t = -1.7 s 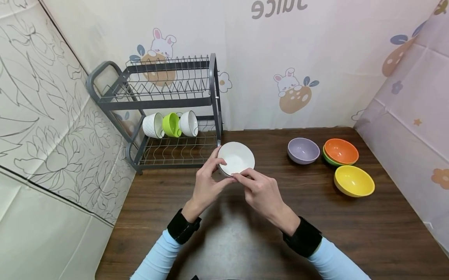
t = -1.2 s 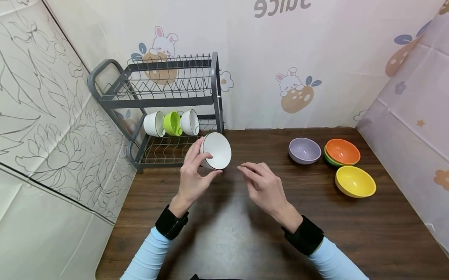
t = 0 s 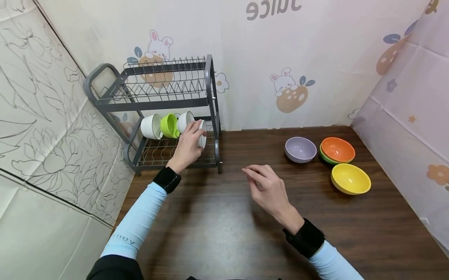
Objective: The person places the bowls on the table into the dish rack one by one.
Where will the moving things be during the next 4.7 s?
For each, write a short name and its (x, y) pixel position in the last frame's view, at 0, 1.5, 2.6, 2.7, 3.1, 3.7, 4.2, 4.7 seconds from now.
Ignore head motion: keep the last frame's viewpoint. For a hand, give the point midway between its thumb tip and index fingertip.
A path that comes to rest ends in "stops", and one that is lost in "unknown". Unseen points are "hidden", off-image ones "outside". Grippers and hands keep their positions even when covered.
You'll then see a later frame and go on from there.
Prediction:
white ribbed bowl: (200, 134) (208, 125) (205, 123) stops
purple bowl: (300, 149) (300, 149) (300, 149) (300, 149) (297, 149) (294, 151) (283, 149) (271, 147)
left hand: (208, 142) (215, 130) (214, 126) (212, 131) (222, 163) (228, 174) stops
right hand: (253, 174) (268, 172) (303, 161) (304, 160) (301, 160) (299, 162) (288, 163) (278, 164)

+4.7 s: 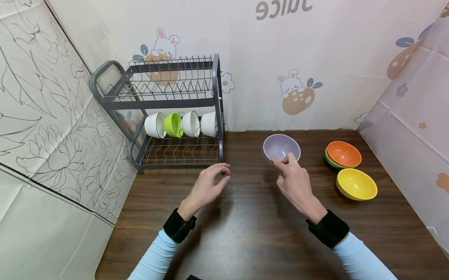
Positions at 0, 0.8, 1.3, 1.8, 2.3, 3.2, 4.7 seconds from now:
purple bowl: (281, 149) (263, 153) (254, 158) (246, 163) (239, 164) (182, 151) (147, 146)
left hand: (236, 177) (241, 169) (243, 166) (242, 168) (238, 170) (191, 157) (159, 149)
right hand: (285, 166) (270, 175) (262, 181) (255, 186) (249, 188) (245, 182) (249, 183)

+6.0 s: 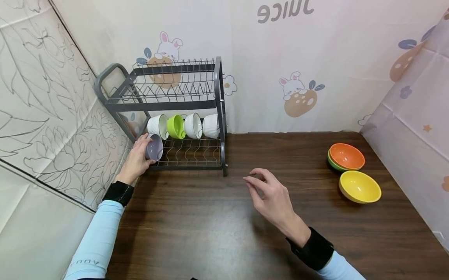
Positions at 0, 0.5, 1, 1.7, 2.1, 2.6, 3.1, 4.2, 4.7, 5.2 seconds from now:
yellow bowl: (360, 187) (360, 187) (360, 186) (358, 185) (346, 175) (328, 164) (309, 162) (280, 159) (265, 162) (249, 167)
left hand: (158, 152) (175, 151) (204, 172) (210, 175) (214, 174) (219, 172) (222, 172) (227, 172) (234, 169) (243, 175)
right hand: (253, 184) (301, 172) (360, 198) (359, 197) (348, 189) (331, 180) (314, 180) (287, 179) (273, 183) (260, 190)

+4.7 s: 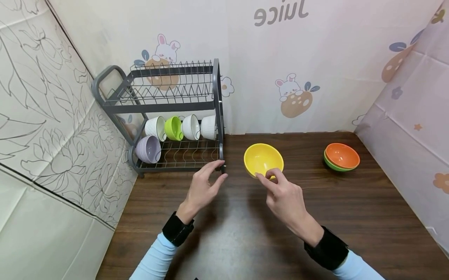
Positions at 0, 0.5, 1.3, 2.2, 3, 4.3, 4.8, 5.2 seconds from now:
yellow bowl: (264, 161) (247, 166) (237, 167) (187, 154) (169, 148) stops
left hand: (233, 169) (242, 175) (237, 176) (196, 163) (180, 154) (177, 153) (175, 153) (180, 148)
right hand: (271, 183) (258, 189) (248, 191) (249, 181) (255, 182) (256, 182) (258, 182) (277, 174)

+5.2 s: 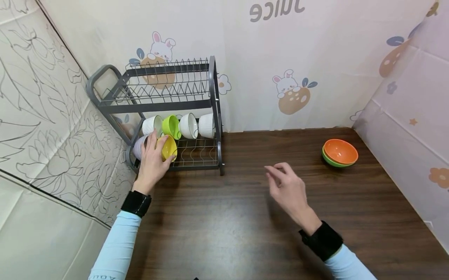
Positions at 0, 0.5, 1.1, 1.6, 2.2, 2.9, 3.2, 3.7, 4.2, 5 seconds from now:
orange bowl: (340, 152) (340, 152) (340, 151) (342, 149) (328, 142) (301, 143) (293, 143) (277, 144) (258, 152) (241, 157)
left hand: (177, 148) (202, 163) (213, 169) (216, 169) (219, 168) (223, 168) (224, 168) (230, 166) (236, 163) (243, 165)
right hand: (275, 172) (337, 159) (340, 160) (341, 157) (328, 151) (306, 155) (298, 157) (285, 161) (268, 169) (251, 177)

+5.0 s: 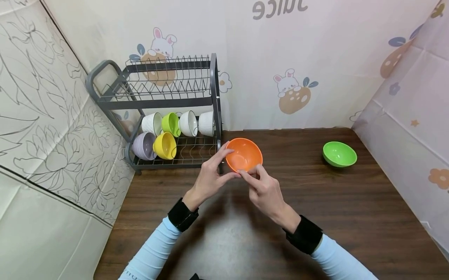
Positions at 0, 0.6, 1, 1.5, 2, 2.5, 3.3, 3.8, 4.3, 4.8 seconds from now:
orange bowl: (243, 156) (226, 149) (201, 145) (187, 144) stops
left hand: (243, 164) (231, 159) (212, 154) (200, 152) (198, 151) (198, 152) (197, 152) (195, 152) (194, 152) (196, 149)
right hand: (251, 176) (250, 169) (252, 170) (255, 169) (255, 170) (256, 171) (256, 171) (260, 168) (285, 166) (334, 164)

